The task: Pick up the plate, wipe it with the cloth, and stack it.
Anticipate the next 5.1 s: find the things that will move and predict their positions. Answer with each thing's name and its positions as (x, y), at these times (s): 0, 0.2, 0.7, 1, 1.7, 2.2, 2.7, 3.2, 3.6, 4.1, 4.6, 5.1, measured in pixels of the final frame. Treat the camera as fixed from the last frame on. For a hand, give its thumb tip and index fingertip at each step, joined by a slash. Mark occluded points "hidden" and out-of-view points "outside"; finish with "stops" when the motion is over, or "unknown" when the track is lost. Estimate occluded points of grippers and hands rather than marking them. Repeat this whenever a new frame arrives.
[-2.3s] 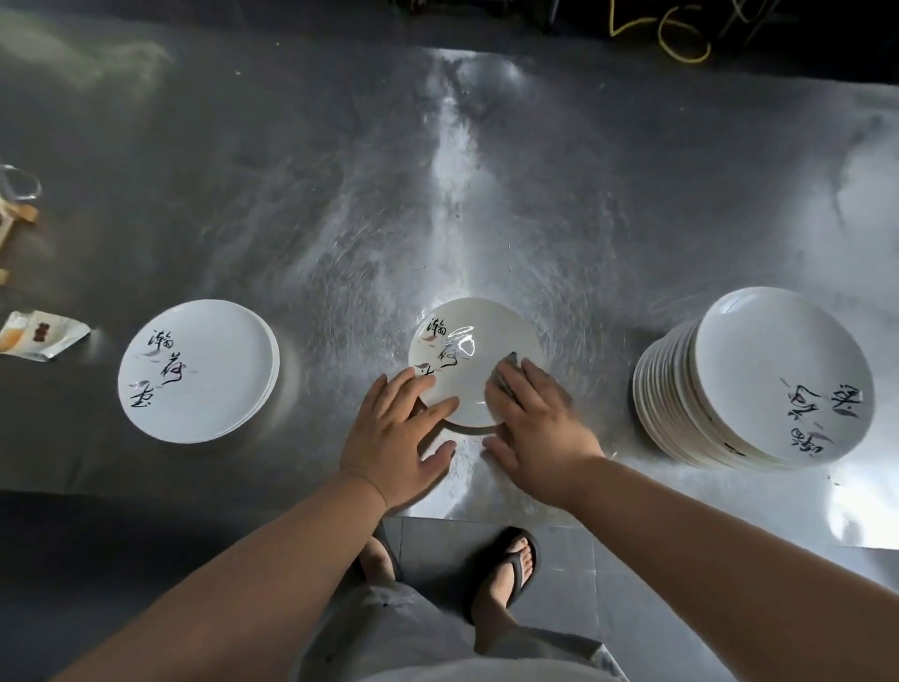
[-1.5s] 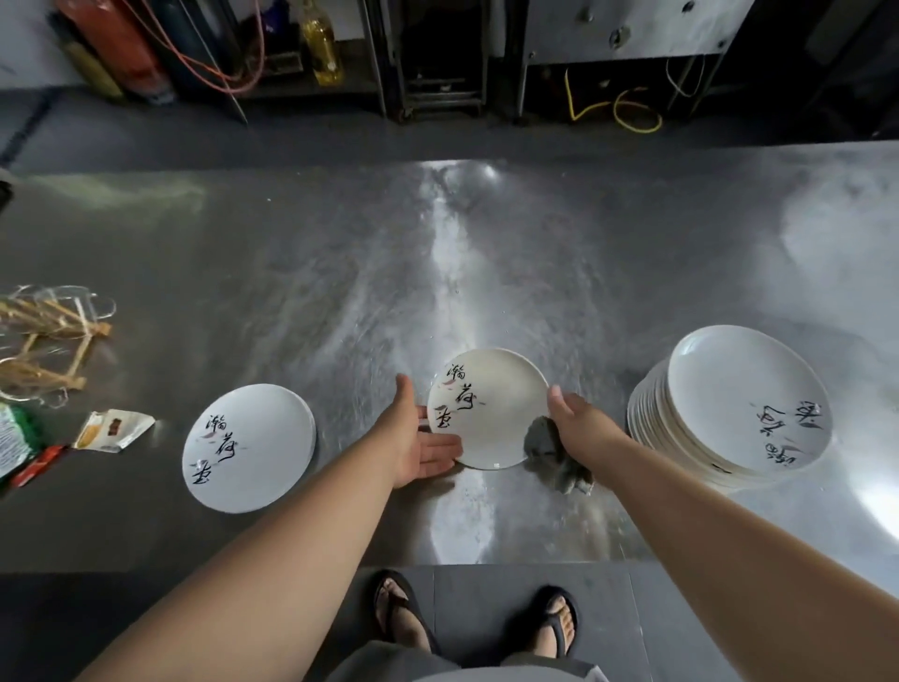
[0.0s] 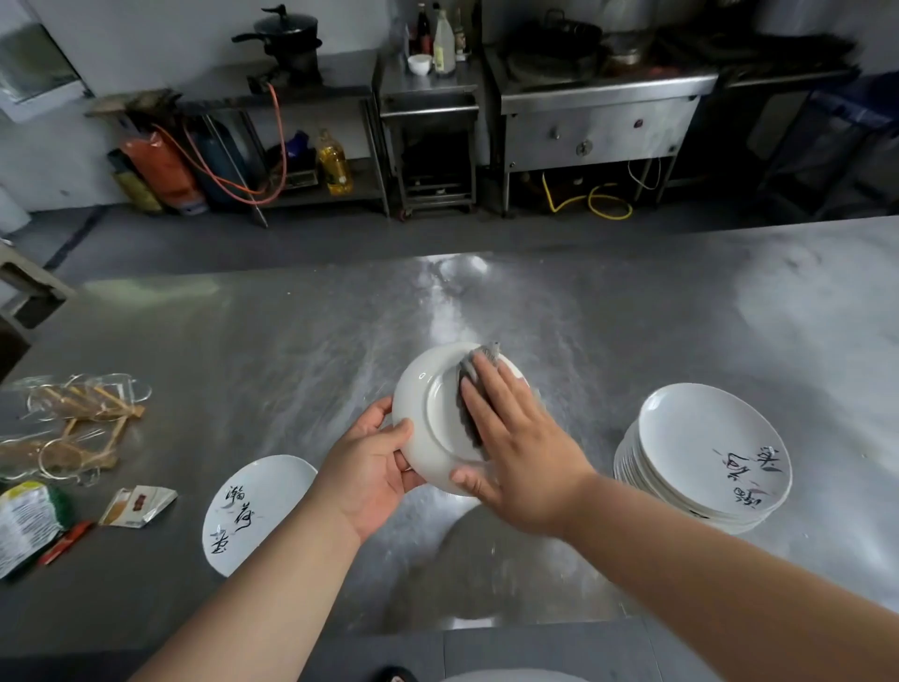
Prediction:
white plate with black calligraphy: (461, 418) (459, 419) (459, 412) (462, 411) (479, 436) (466, 389) (483, 369) (457, 392) (471, 385) (460, 390) (475, 380) (465, 372)
gray wiping cloth: (478, 395) (456, 439) (501, 408) (486, 414) (493, 348) (525, 362) (560, 366) (520, 395) (540, 373) (519, 397) (540, 365) (524, 378)
left hand: (415, 424)/(421, 394) (410, 424)/(417, 395) (410, 418)/(414, 390) (408, 419)/(414, 390) (428, 421)/(439, 391) (410, 404)/(412, 369) (438, 416)/(431, 367) (417, 396)/(435, 373) (444, 407)/(454, 371) (430, 398)/(444, 378) (454, 411)/(460, 374) (438, 386)/(445, 361)
right hand: (448, 462)/(468, 380) (443, 517)/(454, 421) (477, 452)/(503, 375) (460, 483)/(485, 391) (477, 408)/(500, 319) (503, 404)/(532, 325) (557, 397)/(574, 337) (495, 439)/(525, 360) (530, 399)/(551, 338) (503, 434)/(523, 365) (540, 378)/(544, 338) (504, 408)/(537, 347)

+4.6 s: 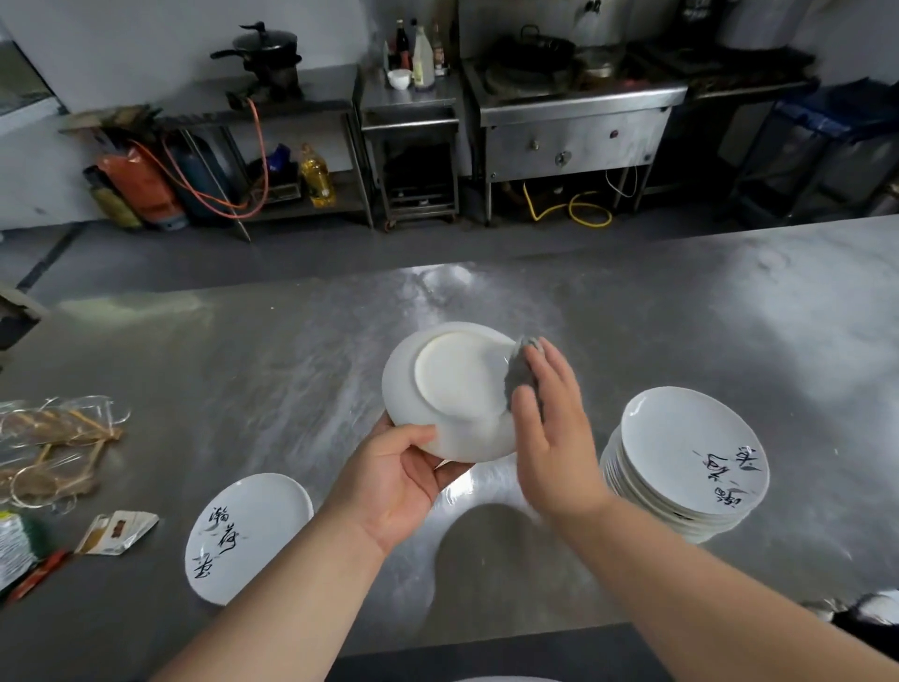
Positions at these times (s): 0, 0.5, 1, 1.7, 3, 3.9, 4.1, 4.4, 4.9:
white plate with black calligraphy: (457, 392) (446, 385) (486, 411) (729, 439) (696, 448) stops
white plate with black calligraphy: (249, 537) (249, 537) (249, 537) (249, 537) (249, 537) (262, 535) (266, 536) (282, 508) (439, 514)
gray wiping cloth: (520, 375) (505, 389) (597, 466) (879, 501) hidden (318, 543) (316, 545) (335, 526) (494, 538)
left hand: (437, 425)/(443, 387) (420, 400)/(428, 375) (452, 414)/(459, 396) (675, 391)/(689, 390) (560, 419)/(551, 403) (192, 550)/(181, 570) (195, 551)/(180, 570) (208, 516)/(185, 539) (379, 511)/(360, 531)
right hand: (520, 389)/(524, 348) (485, 420)/(517, 357) (606, 375)/(582, 411) (830, 414)/(828, 445) (636, 416)/(663, 404) (305, 513)/(319, 526) (309, 516)/(319, 523) (333, 497)/(344, 507) (491, 507)/(505, 520)

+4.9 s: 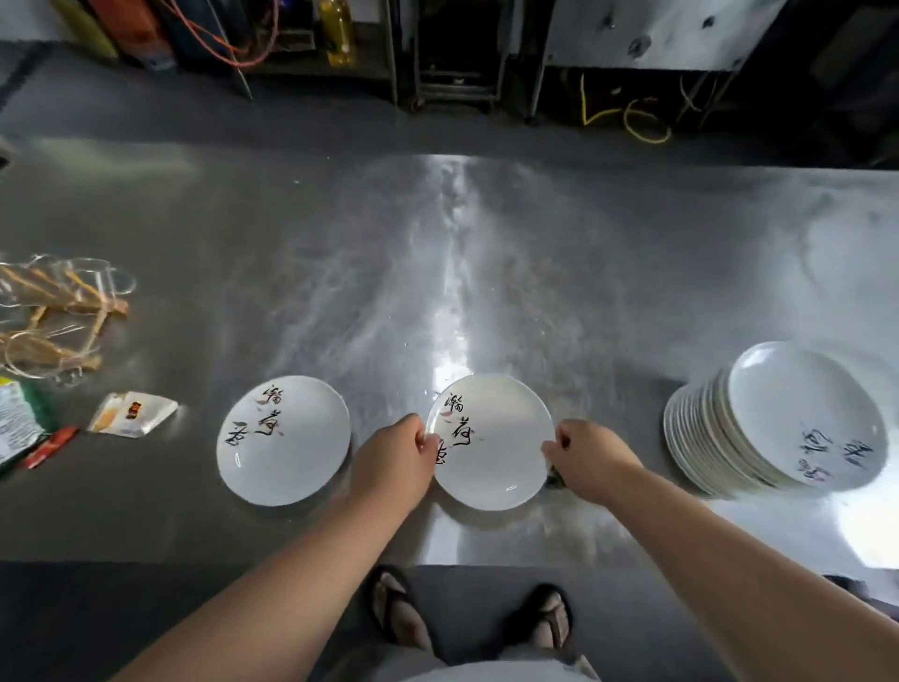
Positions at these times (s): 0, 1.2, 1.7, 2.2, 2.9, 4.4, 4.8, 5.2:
gray wiping cloth: (553, 475) (482, 435) (493, 438) (519, 422) (538, 431) (516, 405) (499, 375) (488, 373)
left hand: (431, 432)/(410, 451) (473, 475)/(448, 416) (472, 473)/(446, 415) (471, 474)/(448, 417) (465, 476)/(447, 419) (456, 474)/(451, 424) (467, 480)/(444, 444) (467, 477)/(449, 452)
right hand: (553, 443)/(567, 460) (484, 474)/(488, 412) (494, 476)/(485, 414) (501, 477)/(504, 410) (540, 490)/(525, 440) (504, 464)/(498, 404) (480, 429)/(485, 376) (472, 423)/(475, 371)

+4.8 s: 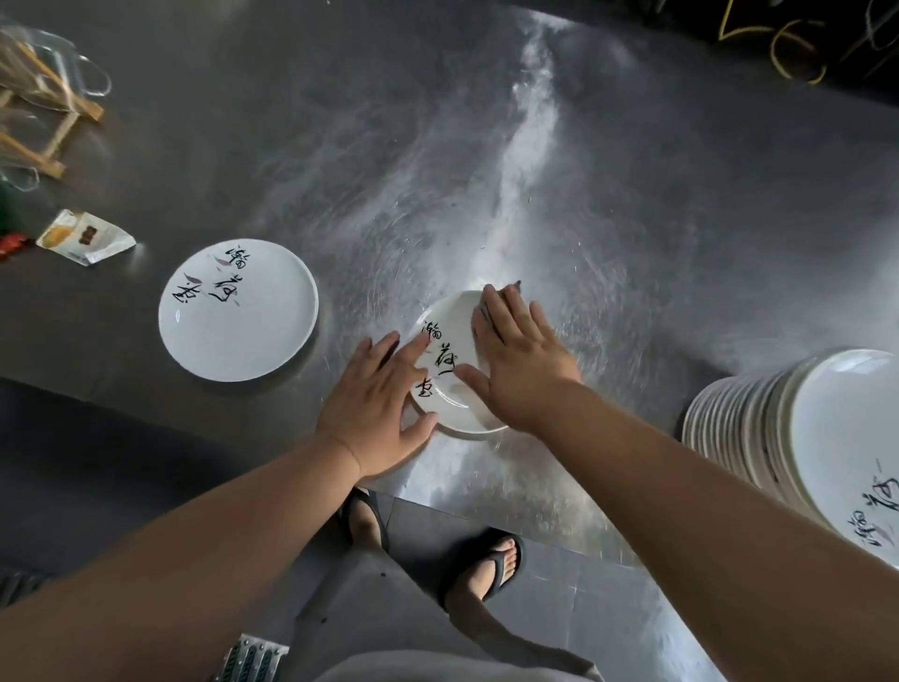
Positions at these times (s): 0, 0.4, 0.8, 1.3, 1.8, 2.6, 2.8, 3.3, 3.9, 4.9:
white plate with black calligraphy: (475, 361) (470, 358) (469, 347) (477, 363) (470, 354) (453, 341) (456, 346) (456, 348) (452, 372) (481, 343)
gray wiping cloth: (503, 304) (490, 298) (530, 337) (530, 348) (522, 353) (513, 345) (507, 407) (525, 382) (567, 418) (476, 332)
left hand: (430, 413)/(419, 367) (432, 410)/(422, 377) (427, 412)/(435, 374) (427, 406)/(434, 371) (426, 405)/(433, 373) (427, 408)/(437, 375) (427, 405)/(433, 385) (387, 276)/(392, 327) (396, 368)/(402, 342) (426, 339)/(434, 312)
right hand: (460, 360)/(487, 301) (452, 351)/(477, 292) (471, 394)/(507, 332) (504, 417)/(513, 364) (471, 410)/(497, 348) (507, 378)/(506, 345) (518, 431)/(502, 416) (528, 320)/(513, 374) (563, 390)/(574, 380) (390, 457)/(435, 336)

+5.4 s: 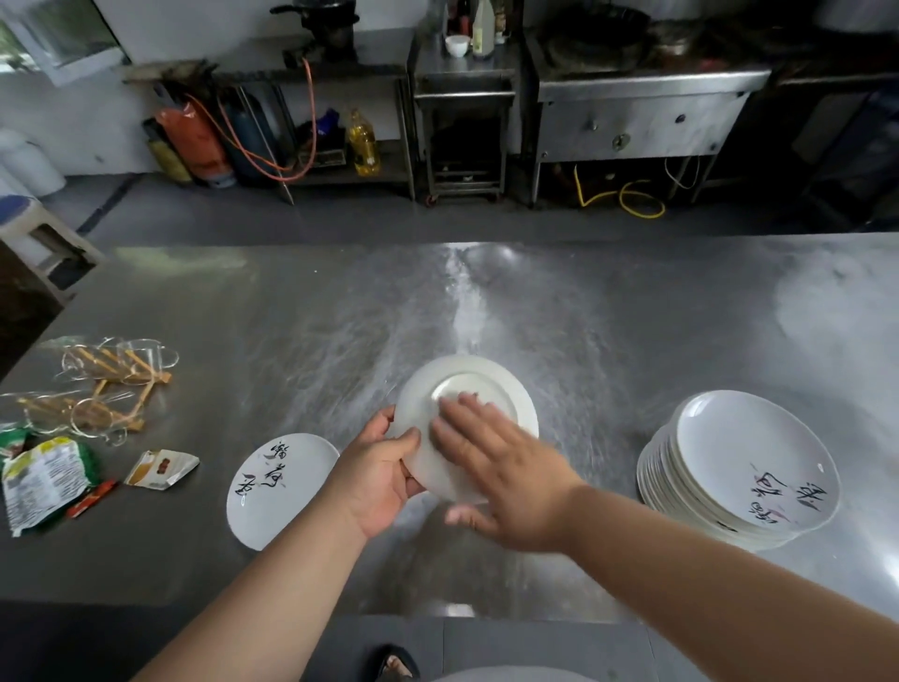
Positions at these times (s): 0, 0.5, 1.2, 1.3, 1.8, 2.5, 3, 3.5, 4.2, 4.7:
white plate with black calligraphy: (465, 429) (462, 414) (468, 417) (470, 435) (477, 440) (462, 391) (474, 385) (469, 407) (482, 403) (491, 355)
gray wiping cloth: (447, 429) (484, 388) (470, 422) (488, 387) (493, 371) (521, 379) (524, 388) (526, 393) (519, 352) (534, 364)
left hand: (420, 430)/(426, 407) (416, 412)/(422, 388) (416, 412)/(421, 387) (437, 428)/(432, 398) (440, 430)/(443, 402) (416, 398)/(416, 370) (427, 395)/(426, 367) (424, 395)/(438, 366) (433, 379)/(457, 371) (456, 353)/(488, 351)
right hand: (444, 502)/(446, 412) (469, 439)/(480, 378) (449, 510)/(452, 420) (468, 444)/(486, 368) (478, 380)/(498, 329) (514, 396)/(531, 334) (516, 410)/(536, 344) (510, 405)/(529, 350) (523, 338)/(518, 312) (501, 391)/(554, 320)

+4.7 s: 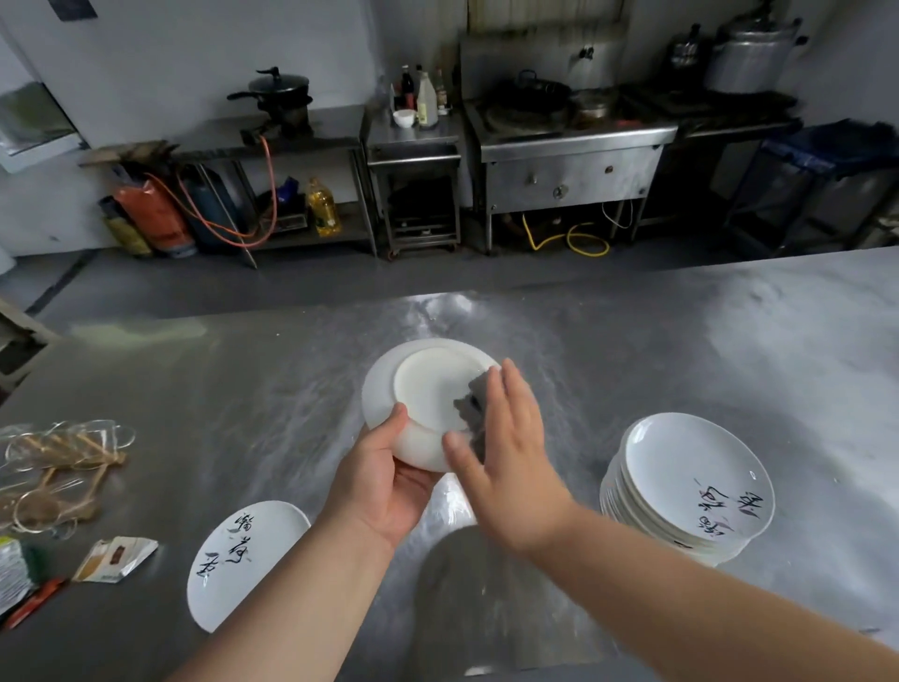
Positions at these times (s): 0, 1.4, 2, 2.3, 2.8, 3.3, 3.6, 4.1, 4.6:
white plate with black calligraphy: (434, 405) (686, 467) (665, 475) (672, 477) (701, 471) stops
white plate with black calligraphy: (249, 565) (249, 565) (249, 565) (249, 565) (249, 565) (249, 565) (266, 564) (261, 562) (350, 511)
gray wiping cloth: (475, 409) (854, 522) (787, 488) (797, 494) (567, 452) (350, 525) (328, 574) (313, 571) (411, 549)
left hand: (406, 405)/(438, 400) (650, 438)/(652, 415) (635, 442)/(634, 437) (637, 443)/(634, 436) (427, 473)/(420, 469) (193, 595)/(181, 596) (200, 594)/(199, 597) (194, 579)/(186, 584) (289, 515)/(279, 525)
right hand: (444, 438)/(491, 367) (807, 476)/(821, 464) (773, 485)/(775, 476) (780, 478)/(804, 487) (546, 447)/(558, 436) (335, 525)/(345, 515) (300, 555)/(312, 555) (302, 555)/(310, 565) (397, 521)/(403, 528)

